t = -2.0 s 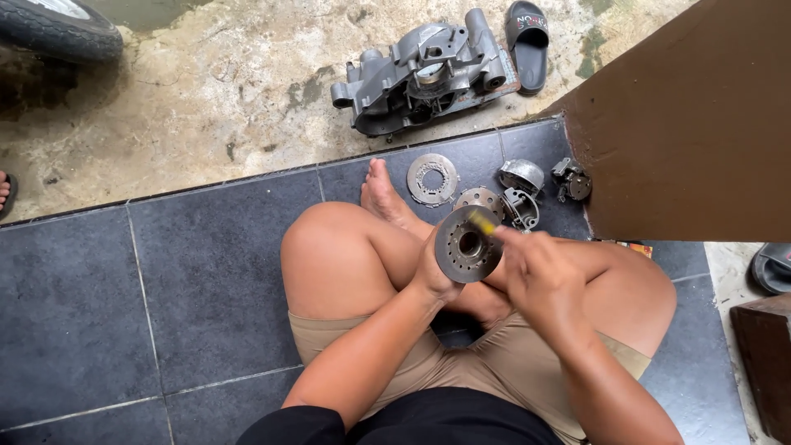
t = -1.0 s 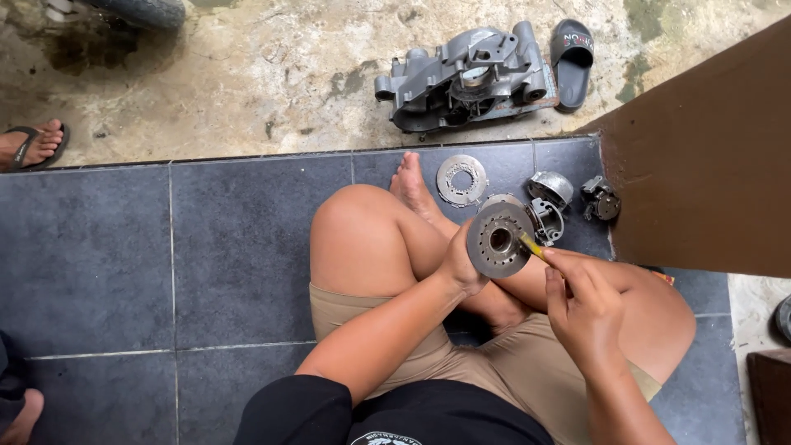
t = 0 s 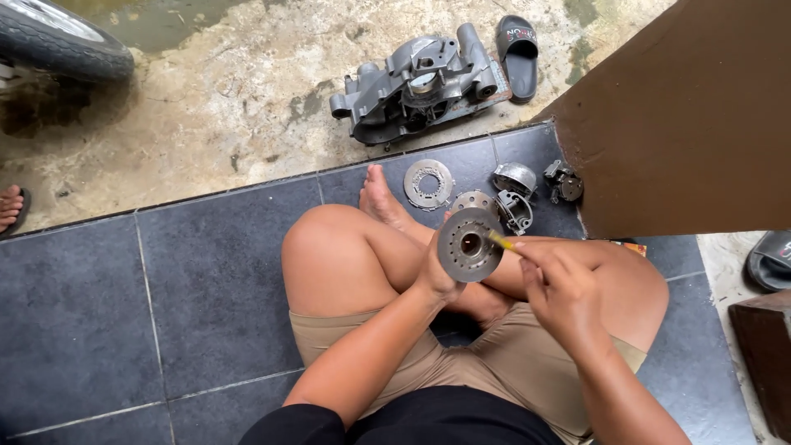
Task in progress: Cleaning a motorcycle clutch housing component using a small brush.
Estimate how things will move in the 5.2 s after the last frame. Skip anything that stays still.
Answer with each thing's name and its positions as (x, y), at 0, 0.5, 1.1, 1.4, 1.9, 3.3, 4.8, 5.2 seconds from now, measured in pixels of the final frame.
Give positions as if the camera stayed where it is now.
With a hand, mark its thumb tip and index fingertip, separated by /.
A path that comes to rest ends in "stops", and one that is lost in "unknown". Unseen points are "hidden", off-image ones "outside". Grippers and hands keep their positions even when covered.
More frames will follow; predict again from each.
round metal clutch hub: (470, 245) (475, 249) (474, 250) (480, 252) (483, 256) (499, 236) (540, 219) (536, 220)
small yellow wire brush: (517, 250) (520, 254) (519, 238) (485, 263) (535, 265) (543, 259) (575, 255) (573, 255)
black smartphone: hidden hidden hidden hidden hidden outside (289, 287) (290, 285)
left hand: (470, 226)/(491, 218) (474, 230)/(495, 220) (475, 230)/(496, 217) (482, 236)/(501, 222) (461, 234)/(470, 209) outside (282, 330)/(276, 323) (280, 303)/(276, 292)
right hand: (518, 275)/(514, 263) (520, 273)/(514, 268) (517, 247)/(510, 238) (489, 264)/(481, 254) (508, 259)/(513, 241) (525, 250)/(532, 238) (558, 240)/(569, 230) (555, 241)/(565, 230)

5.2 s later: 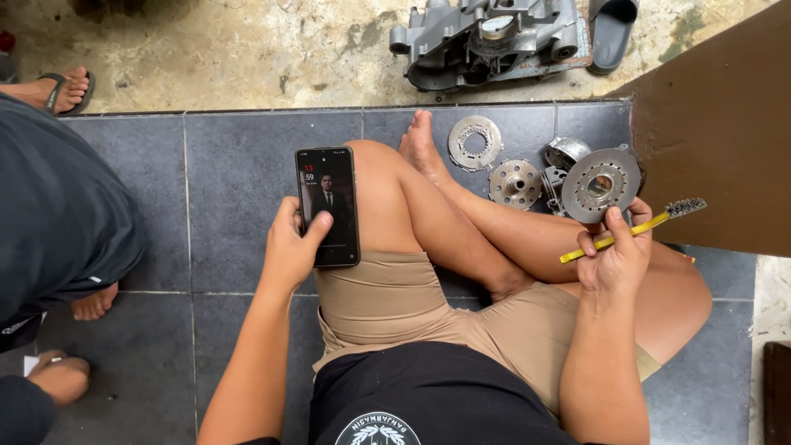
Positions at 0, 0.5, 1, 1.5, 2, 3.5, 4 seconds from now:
round metal clutch hub: (601, 185) (607, 183) (600, 183) (598, 180) (564, 202) (562, 191) (558, 192)
small yellow wire brush: (634, 230) (640, 229) (636, 229) (635, 224) (618, 228) (615, 221) (610, 220)
black smartphone: (328, 206) (325, 207) (325, 206) (329, 202) (333, 207) (332, 203) (351, 158)
left hand: (315, 221)/(312, 211) (304, 228)/(312, 206) (329, 247)/(312, 202) (302, 215)/(316, 209) (321, 218)/(322, 212) (303, 222)/(317, 204) (305, 191)/(327, 162)
right hand: (617, 211)/(632, 202) (622, 209)/(638, 198) (618, 207)/(633, 199) (616, 206)/(633, 197) (589, 214)/(607, 204) (586, 206)/(604, 196) (584, 205)/(600, 193)

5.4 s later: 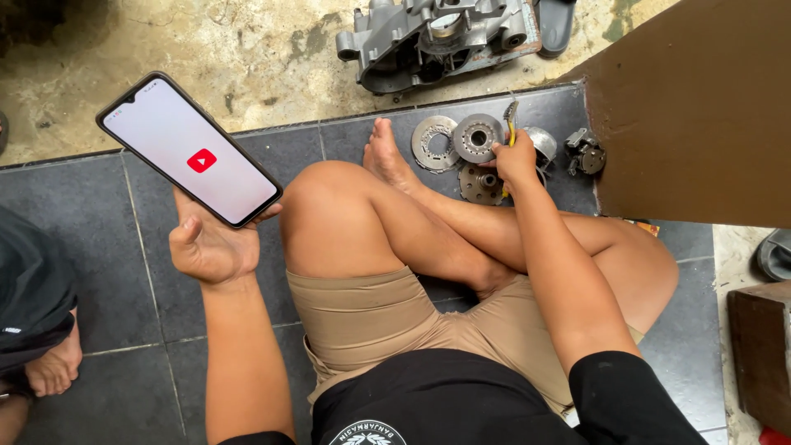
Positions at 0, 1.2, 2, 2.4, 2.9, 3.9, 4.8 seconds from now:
small yellow wire brush: (510, 143) (505, 158) (504, 157) (505, 155) (505, 154) (498, 150) (488, 156)
black smartphone: (192, 151) (218, 165) (226, 169) (217, 172) (202, 165) (212, 179) (222, 189)
left hand: (192, 220)/(182, 158) (277, 215)/(213, 182) (231, 215)/(220, 188) (181, 220)/(205, 179) (169, 190)/(180, 160) (172, 201)/(191, 171) (169, 202)/(192, 165)
right hand: (497, 142)/(502, 136) (493, 159)/(511, 144) (490, 161)/(512, 144) (496, 156)/(510, 146) (505, 155)/(507, 146) (499, 153)/(496, 142) (486, 157)/(482, 145)

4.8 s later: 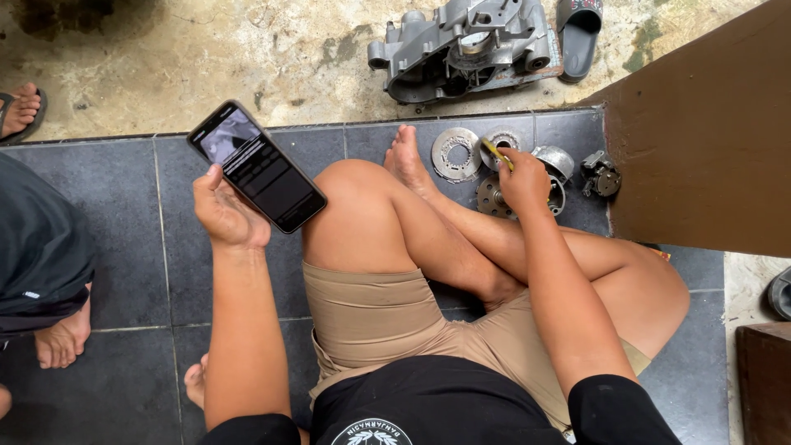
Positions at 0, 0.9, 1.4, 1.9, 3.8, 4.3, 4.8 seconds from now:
left hand: (209, 173)/(232, 142) (239, 149)/(186, 138) (213, 145)/(189, 136) (163, 157)/(184, 154) (473, 139)/(483, 131) (480, 139)/(487, 128) (499, 143)/(500, 126)

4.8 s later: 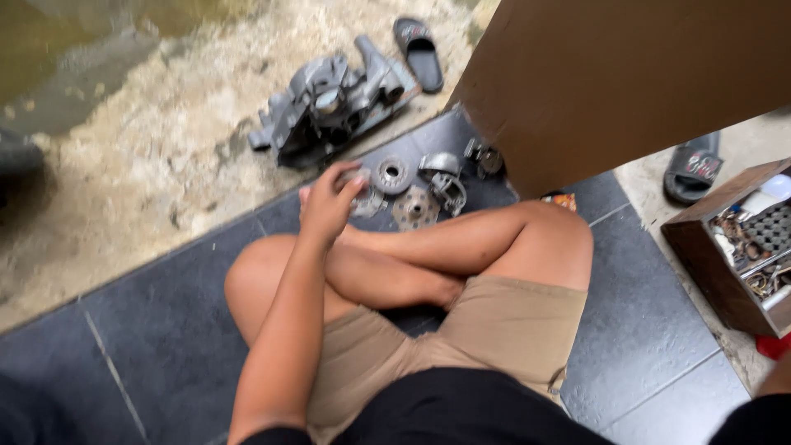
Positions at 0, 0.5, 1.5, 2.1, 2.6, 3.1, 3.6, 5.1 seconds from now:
round metal clutch hub: (392, 173) (391, 191) (389, 230) (372, 235) (384, 240) (390, 251) (389, 251) (397, 253)
small yellow wire brush: hidden (491, 262) (446, 211) (419, 213) (388, 221) (387, 225) (400, 225) (391, 221)
left hand: (361, 182)/(359, 168) (404, 197)/(387, 153) (375, 199)/(362, 186) (386, 226)/(394, 201) (377, 236)/(365, 211) (390, 243)/(373, 217) (369, 224)/(391, 235) (390, 232)/(392, 234)

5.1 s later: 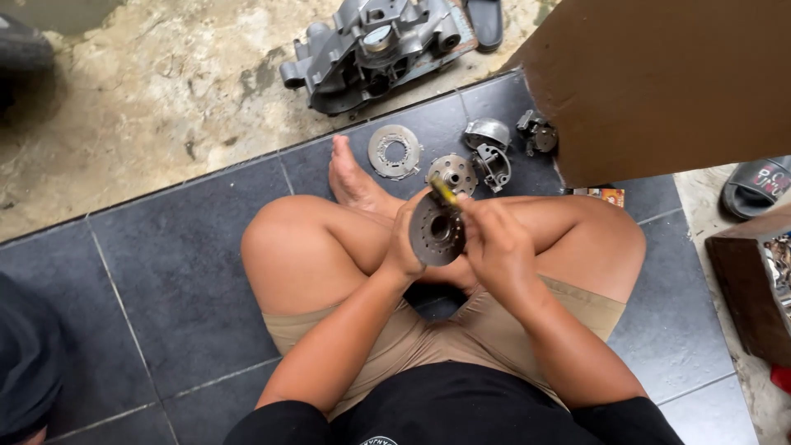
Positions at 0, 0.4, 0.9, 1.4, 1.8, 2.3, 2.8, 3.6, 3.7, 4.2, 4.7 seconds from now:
small yellow wire brush: (459, 205) (441, 230) (439, 232) (447, 233) (463, 214) (467, 211) (471, 209) (459, 223) (467, 210) (463, 206) (459, 201)
left hand: (449, 214)/(450, 215) (427, 207)/(445, 201) (422, 200)/(445, 198) (428, 210)/(455, 201) (415, 217)/(444, 210) (438, 221)/(452, 201) (431, 215)/(446, 198) (425, 217)/(449, 198) (426, 215)/(450, 201) (425, 202)/(442, 204) (405, 204)/(425, 191)
right hand: (455, 227)/(448, 208) (457, 237)/(447, 223) (456, 237)/(445, 223) (466, 235)/(452, 219) (470, 227)/(458, 212) (470, 229)/(458, 215) (471, 223)/(459, 209) (469, 225)/(460, 211) (468, 225)/(458, 213) (459, 220)/(454, 205) (452, 214)/(447, 203)

